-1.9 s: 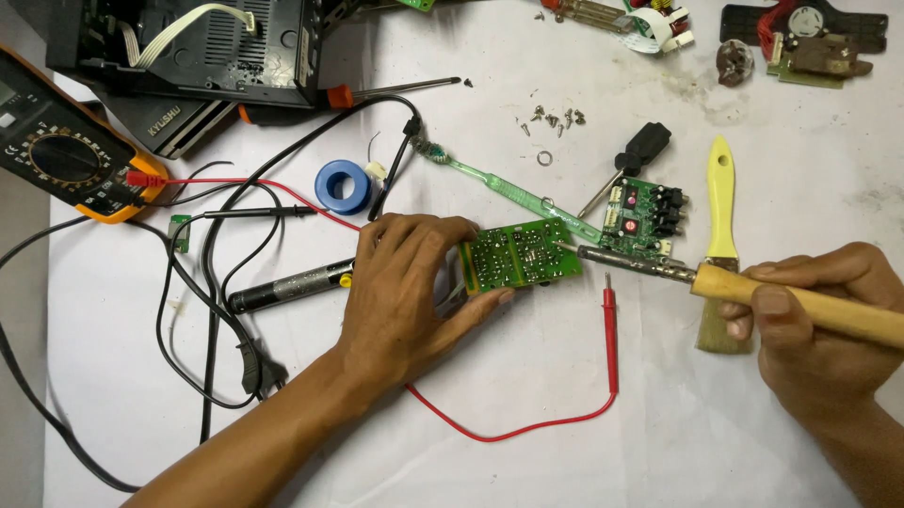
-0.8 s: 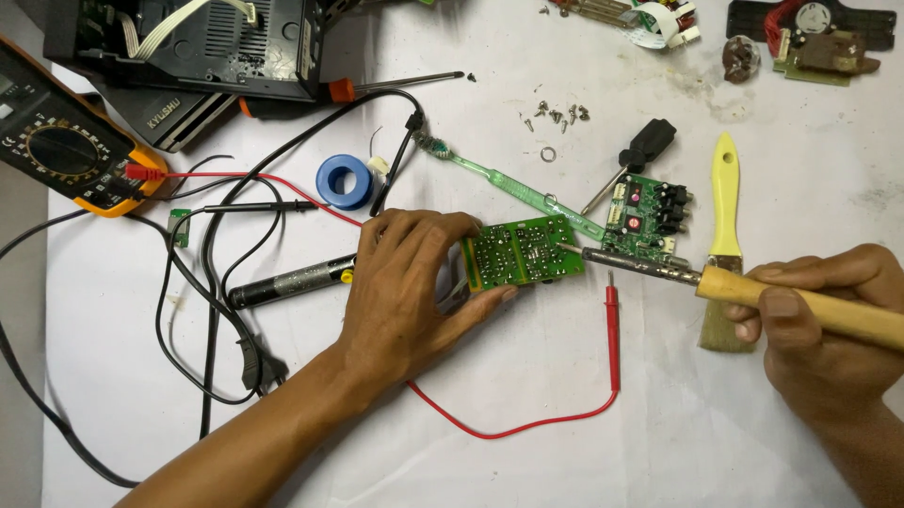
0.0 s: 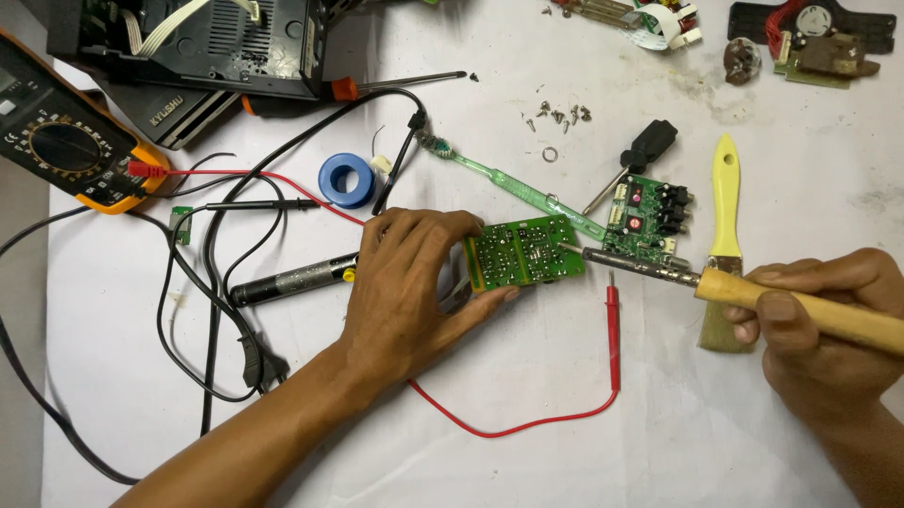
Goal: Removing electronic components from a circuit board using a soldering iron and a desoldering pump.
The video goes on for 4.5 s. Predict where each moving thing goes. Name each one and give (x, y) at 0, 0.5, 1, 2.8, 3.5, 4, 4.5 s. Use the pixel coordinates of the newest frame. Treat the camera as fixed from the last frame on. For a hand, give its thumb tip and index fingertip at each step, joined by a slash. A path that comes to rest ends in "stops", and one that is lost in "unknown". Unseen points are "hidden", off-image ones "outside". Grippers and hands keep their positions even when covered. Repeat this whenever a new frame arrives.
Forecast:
wooden-handled soldering iron: (737, 289) (738, 291) (736, 293) (742, 284) (764, 283) (779, 283) (749, 291)
right hand: (768, 289)/(787, 287) (767, 290)/(788, 291) (765, 286)/(780, 292) (784, 267)/(789, 277) unknown

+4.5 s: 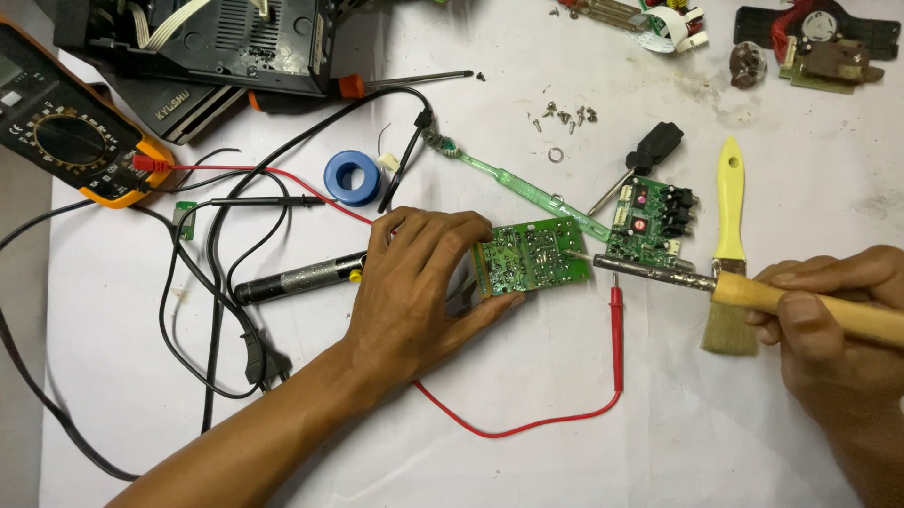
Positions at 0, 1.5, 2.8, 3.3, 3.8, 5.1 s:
wooden-handled soldering iron: (750, 294) (750, 290) (770, 289) (832, 260) (878, 239) (845, 223)
green circuit board with yellow-brown component side: (533, 257) (532, 255) (531, 256) (538, 257) (538, 257) (493, 204)
left hand: (523, 291)/(486, 233) (523, 290)/(484, 234) (523, 293)/(484, 235) (527, 293)/(492, 234) (531, 291)/(490, 234) (429, 210)/(451, 208)
right hand: (792, 289)/(801, 287) (796, 279)/(795, 279) (824, 285)/(802, 285) unknown

